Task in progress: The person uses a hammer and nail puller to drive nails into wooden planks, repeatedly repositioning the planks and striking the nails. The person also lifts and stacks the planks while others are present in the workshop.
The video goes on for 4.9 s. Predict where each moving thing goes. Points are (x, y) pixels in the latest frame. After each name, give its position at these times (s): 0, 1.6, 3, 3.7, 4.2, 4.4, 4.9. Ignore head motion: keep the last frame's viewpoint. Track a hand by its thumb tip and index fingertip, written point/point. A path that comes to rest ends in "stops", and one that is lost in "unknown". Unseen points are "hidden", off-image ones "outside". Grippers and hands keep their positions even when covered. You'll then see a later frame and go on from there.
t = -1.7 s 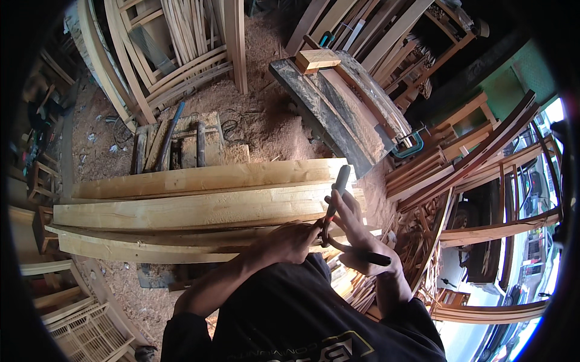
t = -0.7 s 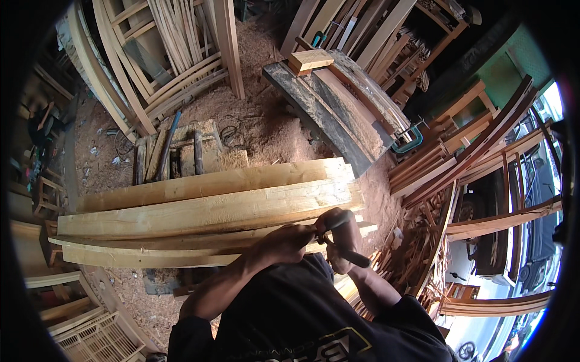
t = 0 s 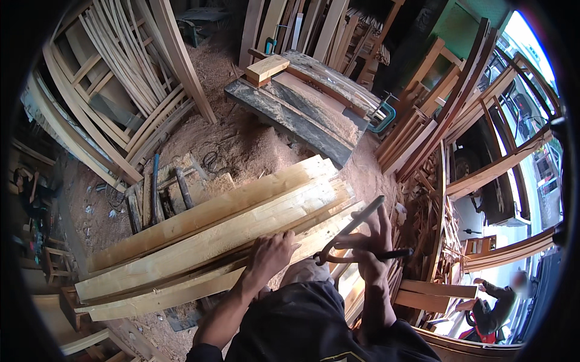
black-handled nail-pulling pincers: (355, 241) (326, 243) (326, 238) (326, 250) (326, 250) (325, 249) (342, 254)
long pale wooden plank with nails: (213, 274) (229, 264) (248, 257) (245, 257) (245, 256) (242, 256) (241, 264)
left hand: (299, 245)/(289, 239) (320, 248)/(313, 217) (312, 238)/(302, 209) (313, 244)/(302, 212) (314, 245)/(303, 215) (314, 245)/(303, 217) (309, 249)/(307, 228)
right hand: (358, 249)/(377, 201) (309, 266)/(357, 209) (318, 274)/(313, 223) (308, 265)/(318, 239) (312, 280)/(313, 223) (313, 275)/(312, 229) (332, 262)/(370, 225)

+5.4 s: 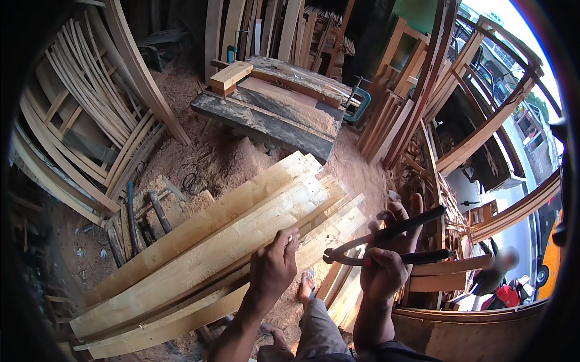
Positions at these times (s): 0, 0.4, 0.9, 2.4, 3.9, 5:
black-handled nail-pulling pincers: (381, 247) (368, 237) (312, 234) (325, 224) (326, 240) (306, 235)
long pale wooden plank with nails: (227, 283) (220, 290) (204, 296) (204, 295) (194, 306) (194, 301)
left hand: (298, 242)/(292, 227) (301, 253)/(292, 236) (308, 255)/(298, 235) (306, 251)/(298, 230) (294, 238)/(295, 232) (315, 243)/(296, 230)
right hand: (375, 250)/(415, 197) (355, 251)/(380, 176) (306, 252)/(314, 189) (309, 236)/(310, 177) (325, 258)/(322, 189) (307, 248)/(288, 184)

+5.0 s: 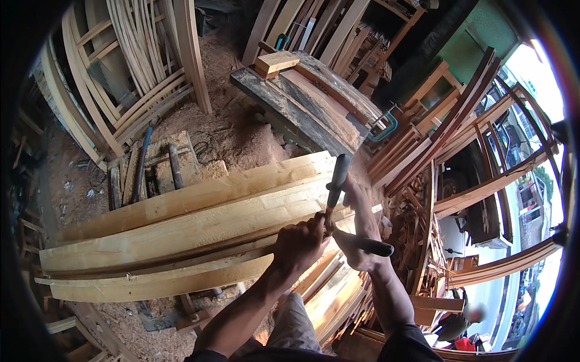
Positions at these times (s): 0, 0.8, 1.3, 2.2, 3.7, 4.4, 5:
black-handled nail-pulling pincers: (344, 220) (341, 222) (356, 207) (374, 202) (397, 231) (189, 315) (174, 306)
long pale wooden plank with nails: (195, 264) (199, 266) (202, 263) (206, 259) (160, 262) (134, 267) (129, 271)
left hand: (330, 235)/(319, 218) (324, 234)/(319, 218) (323, 239)/(319, 218) (321, 235)/(316, 215) (316, 231)/(317, 213) (169, 270)/(158, 258) (139, 275)/(127, 267)
right hand: (339, 233)/(343, 171) (334, 228)/(326, 192) (344, 198)/(346, 183) (391, 186)/(391, 178) (415, 221)/(411, 218) (181, 311)/(181, 297) (162, 311)/(163, 296)

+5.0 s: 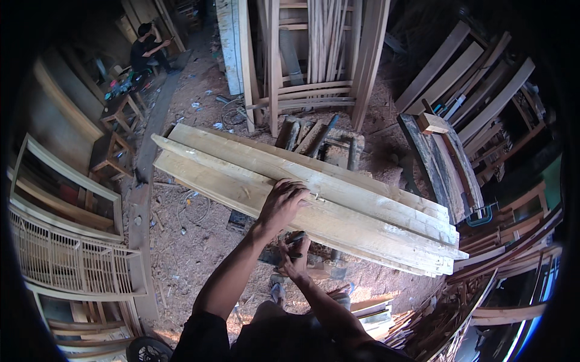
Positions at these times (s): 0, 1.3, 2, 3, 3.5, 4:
black-handled nail-pulling pincers: (295, 246) (398, 290) (414, 281) (396, 294) (393, 300) (373, 333)
long pale wooden plank with nails: (304, 196) (332, 220) (320, 229) (277, 253) (275, 263) (321, 269)
left hand: (307, 205)/(307, 193) (286, 216)/(283, 197) (248, 204)/(236, 195) (202, 218)/(210, 228) (213, 234)/(221, 242) (313, 231)/(329, 231)
right hand: (281, 243)/(293, 233) (399, 281)/(399, 278) (426, 268)/(421, 269) (412, 289)/(408, 290) (413, 295)/(406, 296) (391, 325)/(388, 327)

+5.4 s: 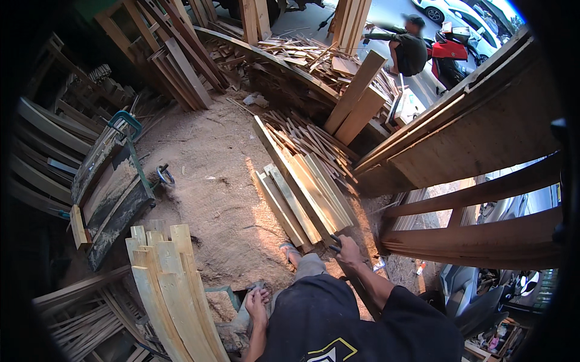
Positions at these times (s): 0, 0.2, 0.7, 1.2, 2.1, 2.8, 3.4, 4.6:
black-handled nail-pulling pincers: (339, 246) (340, 224) (308, 211) (308, 239) hidden hidden (266, 279) (313, 270)
long pale wooden plank with nails: (322, 231) (328, 203) (299, 182) stops
long smooth pale wooden plank: (154, 303) (154, 303) (154, 303) (191, 342) outside outside outside (216, 312)
left hand: (256, 290)/(260, 287) (259, 301)/(261, 298) (220, 347)/(214, 345) outside outside outside outside outside
right hand: (336, 249)/(340, 242) (339, 229)/(342, 223) (305, 217)/(306, 210) (304, 248)/(308, 247) (249, 300)/(252, 293) (259, 290)/(261, 283) (269, 288)/(271, 278) (310, 280)/(317, 271)

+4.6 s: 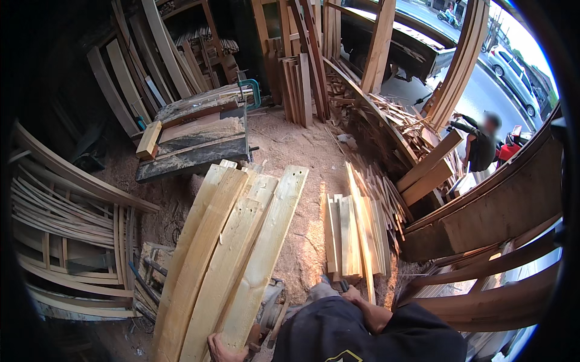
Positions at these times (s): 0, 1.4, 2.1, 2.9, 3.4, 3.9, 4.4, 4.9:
black-handled nail-pulling pincers: (345, 287) (393, 261) (397, 279) (301, 261) (220, 296) (211, 295) (187, 272) (191, 283)
long smooth pale wooden plank: (261, 262) (376, 192) (392, 190) (327, 248) hidden hidden hidden hidden
long pale wooden plank with dark holes: (222, 262) (222, 262) (222, 262) (222, 262) (205, 338) (200, 337) (178, 317) (182, 316)
left hand: (246, 346)/(227, 333) (364, 196)/(361, 189) (379, 233)/(377, 226) outside (214, 360)/(190, 352) (204, 357)/(182, 345) (179, 343)/(159, 332) (182, 345)/(156, 336)
right hand: (338, 293)/(347, 290) (379, 260)/(389, 241) (381, 286)/(401, 274) (287, 266)/(284, 247) (223, 304)/(205, 294) (217, 304)/(199, 295) (204, 287)/(178, 268) (198, 291)/(179, 274)

